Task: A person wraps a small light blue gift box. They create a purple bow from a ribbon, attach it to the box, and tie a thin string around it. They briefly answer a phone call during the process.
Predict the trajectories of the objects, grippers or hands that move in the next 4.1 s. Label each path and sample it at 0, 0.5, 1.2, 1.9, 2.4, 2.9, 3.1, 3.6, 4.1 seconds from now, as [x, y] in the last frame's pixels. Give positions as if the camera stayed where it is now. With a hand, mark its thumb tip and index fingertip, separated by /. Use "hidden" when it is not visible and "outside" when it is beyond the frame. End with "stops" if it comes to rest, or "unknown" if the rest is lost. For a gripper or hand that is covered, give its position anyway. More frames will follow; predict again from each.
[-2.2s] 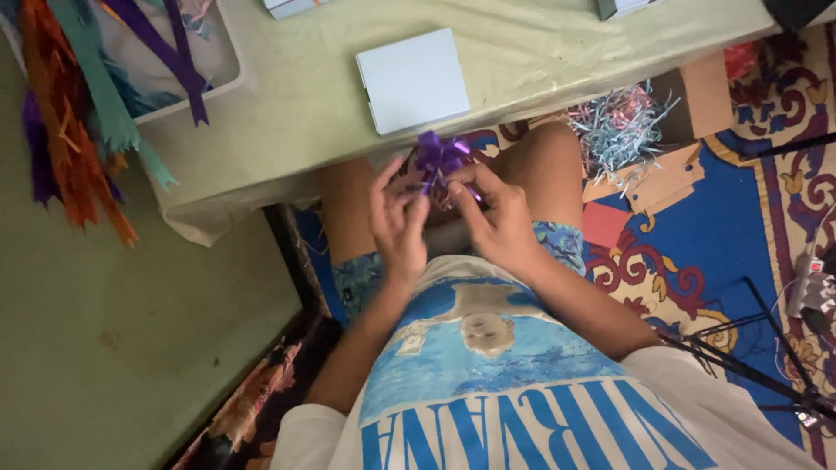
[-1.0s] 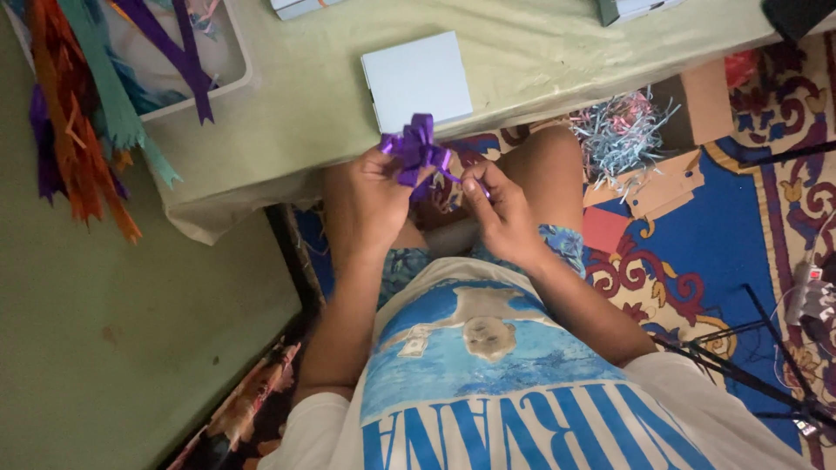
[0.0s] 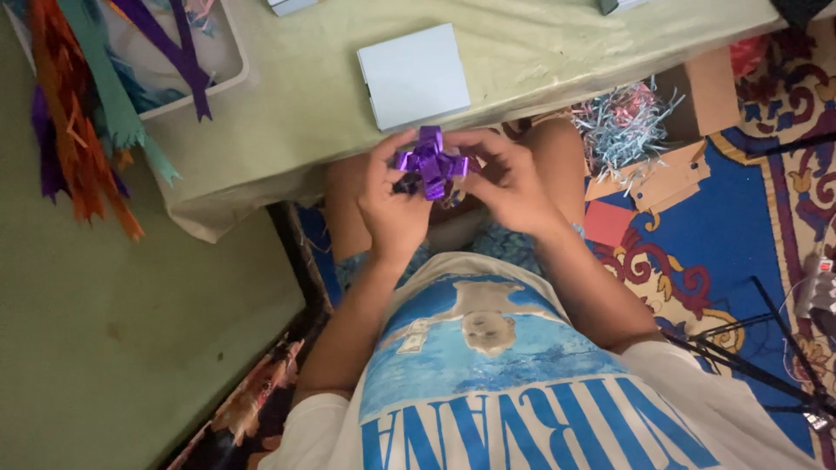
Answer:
purple ribbon bow: [431, 163] [441, 154] [451, 158] [436, 166] [439, 173] [437, 159] [439, 151] [447, 157] [447, 159]
left hand: [447, 159]/[412, 128] [439, 180]/[415, 125] [446, 177]/[395, 119] [433, 182]/[421, 134] [428, 151]/[422, 126] [411, 187]/[428, 198] [447, 181]/[444, 172] [440, 154]/[436, 151] [449, 157]/[444, 143]
right hand: [451, 175]/[447, 135] [454, 164]/[449, 131] [449, 183]/[454, 140] [459, 156]/[465, 127] [454, 166]/[456, 153] [459, 161]/[471, 133] [458, 161]/[474, 129] [456, 164]/[471, 142] [459, 162]/[465, 149]

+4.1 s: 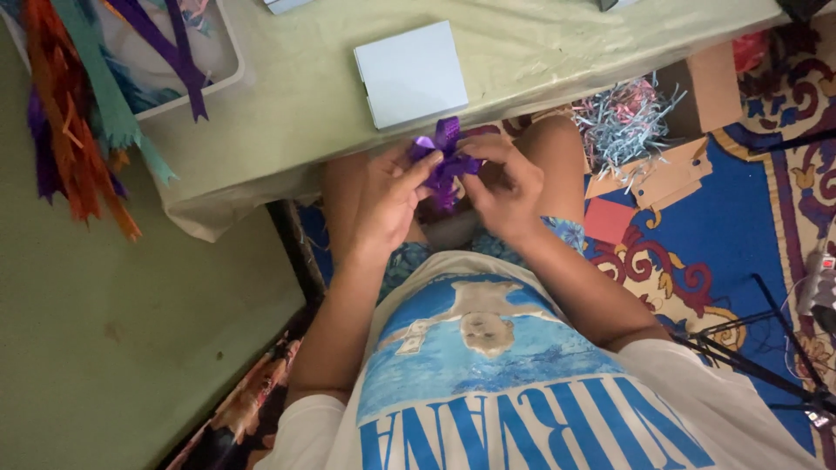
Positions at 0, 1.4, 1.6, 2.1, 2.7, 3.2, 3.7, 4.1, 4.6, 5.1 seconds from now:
purple ribbon bow: [444, 158] [437, 168] [437, 159] [432, 147] [437, 151] [440, 166] [439, 222] [447, 214] [439, 235] [434, 212]
left hand: [447, 155]/[442, 141] [430, 169]/[419, 115] [423, 170]/[416, 117] [427, 149]/[399, 119] [434, 172]/[394, 115] [435, 175]/[410, 143] [437, 234]/[441, 199] [440, 223]/[436, 207] [440, 241]/[439, 236] [421, 213]/[406, 206]
right hand: [456, 160]/[462, 148] [437, 158]/[429, 108] [445, 151]/[437, 109] [437, 155]/[443, 101] [441, 163]/[453, 104] [482, 127]/[463, 91] [452, 163]/[483, 172] [453, 143]/[472, 157] [456, 161]/[476, 171] [473, 137]/[453, 104]

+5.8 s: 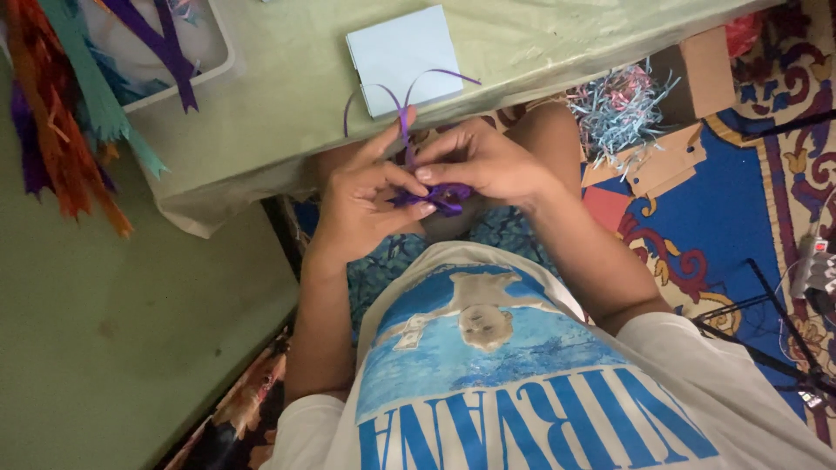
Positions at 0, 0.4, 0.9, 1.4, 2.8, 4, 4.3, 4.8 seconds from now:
purple ribbon bow: [438, 197] [429, 173] [416, 121] [424, 90] [410, 64] [407, 65] [417, 87] [470, 190]
small light blue gift box: [405, 61] [405, 61] [405, 61] [405, 61] [405, 61] [405, 61] [418, 78] [482, 202]
left hand: [435, 206]/[428, 191] [436, 190]/[419, 151] [390, 140]/[375, 117] [367, 98]/[336, 82] [359, 88]/[356, 77] [356, 88]/[354, 91] [365, 105]/[369, 111] [388, 182]/[394, 164]
right hand: [409, 181]/[402, 174] [411, 148]/[411, 151] [435, 104]/[429, 107] [454, 82]/[453, 90] [460, 44]/[467, 57] [462, 49]/[468, 56] [486, 73]/[484, 71] [562, 188]/[557, 184]

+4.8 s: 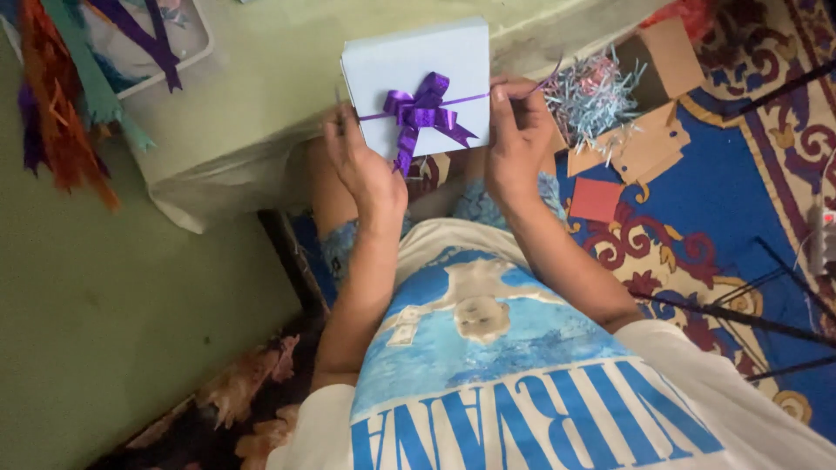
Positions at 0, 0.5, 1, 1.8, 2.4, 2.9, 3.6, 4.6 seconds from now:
purple ribbon bow: [421, 111] [405, 146] [430, 167] [444, 208] [394, 82] [375, 52] [395, 57] [419, 117]
small light blue gift box: [418, 91] [407, 117] [433, 136] [438, 176] [373, 60] [366, 21] [393, 36] [414, 85]
left hand: [345, 112]/[351, 99] [333, 142]/[340, 131] [349, 142]/[355, 156] [365, 190]/[400, 169] [342, 57]/[356, 68] [324, 26]/[335, 33] [341, 36]/[362, 29] [355, 83]/[364, 79]
right hand: [502, 92]/[499, 94] [503, 105]/[498, 110] [482, 122]/[455, 104] [487, 126]/[487, 133] outside outside [437, 2]/[438, 12] [452, 40]/[449, 46]

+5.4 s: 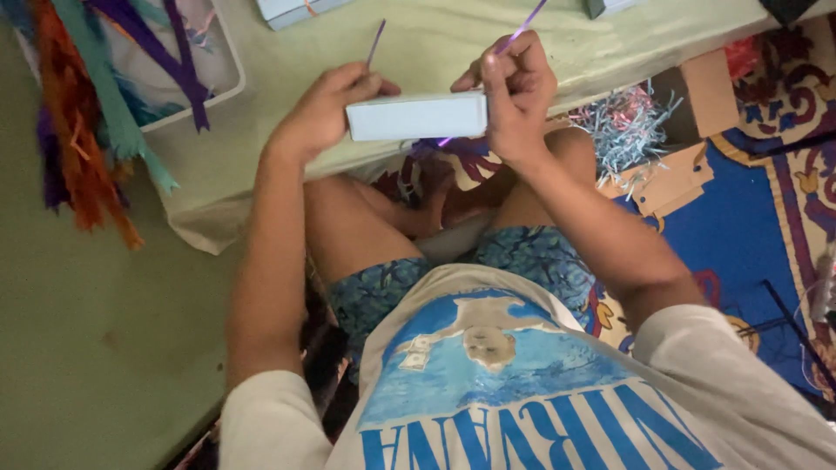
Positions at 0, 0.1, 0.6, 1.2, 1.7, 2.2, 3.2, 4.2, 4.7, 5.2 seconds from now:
purple ribbon bow: [434, 142] [413, 128] [347, 48] [374, 85] [386, 77] [390, 65] [393, 68] [397, 75] [394, 79] [391, 77]
small light blue gift box: [417, 117] [402, 101] [406, 75] [404, 91] [406, 105] [404, 109] [416, 111] [405, 116] stops
left hand: [383, 78]/[395, 94] [371, 56]/[370, 78] [358, 65]/[352, 81] [393, 82]/[373, 92] [404, 77]/[389, 88] [391, 70]/[390, 75] [403, 76]/[378, 42] [396, 83]/[387, 71] [388, 95]/[378, 69] [395, 96]/[378, 71]
right hand: [488, 57]/[493, 62] [476, 48]/[483, 56] [441, 46]/[439, 47] [418, 55]/[413, 60] [415, 67]/[409, 69] [406, 67]/[400, 68] [405, 70]/[400, 71] [400, 73]/[401, 82] [395, 71]/[398, 83] [400, 75]/[393, 79]

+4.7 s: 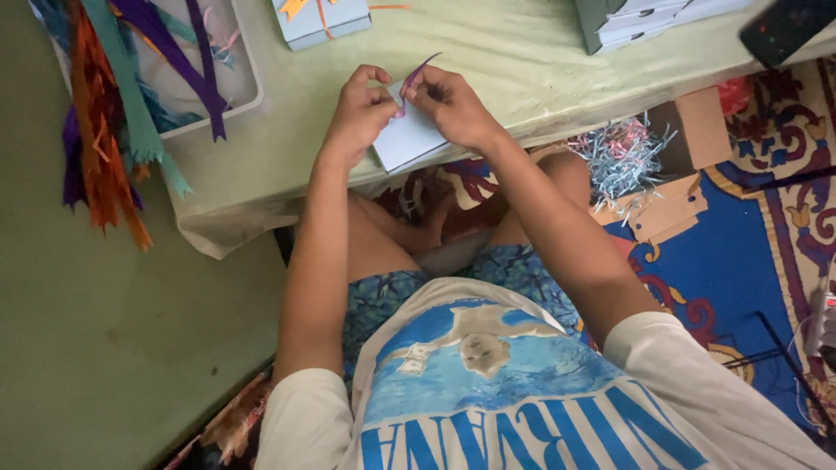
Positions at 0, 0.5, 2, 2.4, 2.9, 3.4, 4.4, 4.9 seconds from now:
purple ribbon bow: [404, 97] [400, 94] [404, 97] [420, 102] [414, 105] [411, 98] [413, 95] [407, 92]
left hand: [397, 111]/[389, 86] [403, 112]/[389, 88] [386, 96]/[388, 92] [404, 113]/[412, 108] [405, 111]/[413, 107] [402, 109]/[398, 85] [397, 107]/[394, 93] [396, 109]/[390, 93]
right hand: [405, 89]/[407, 100] [410, 93]/[402, 97] [429, 101]/[429, 93] [441, 100]/[438, 98] [473, 88]/[489, 51] [442, 104]/[436, 109] [435, 115]/[427, 98] [410, 111]/[424, 126]

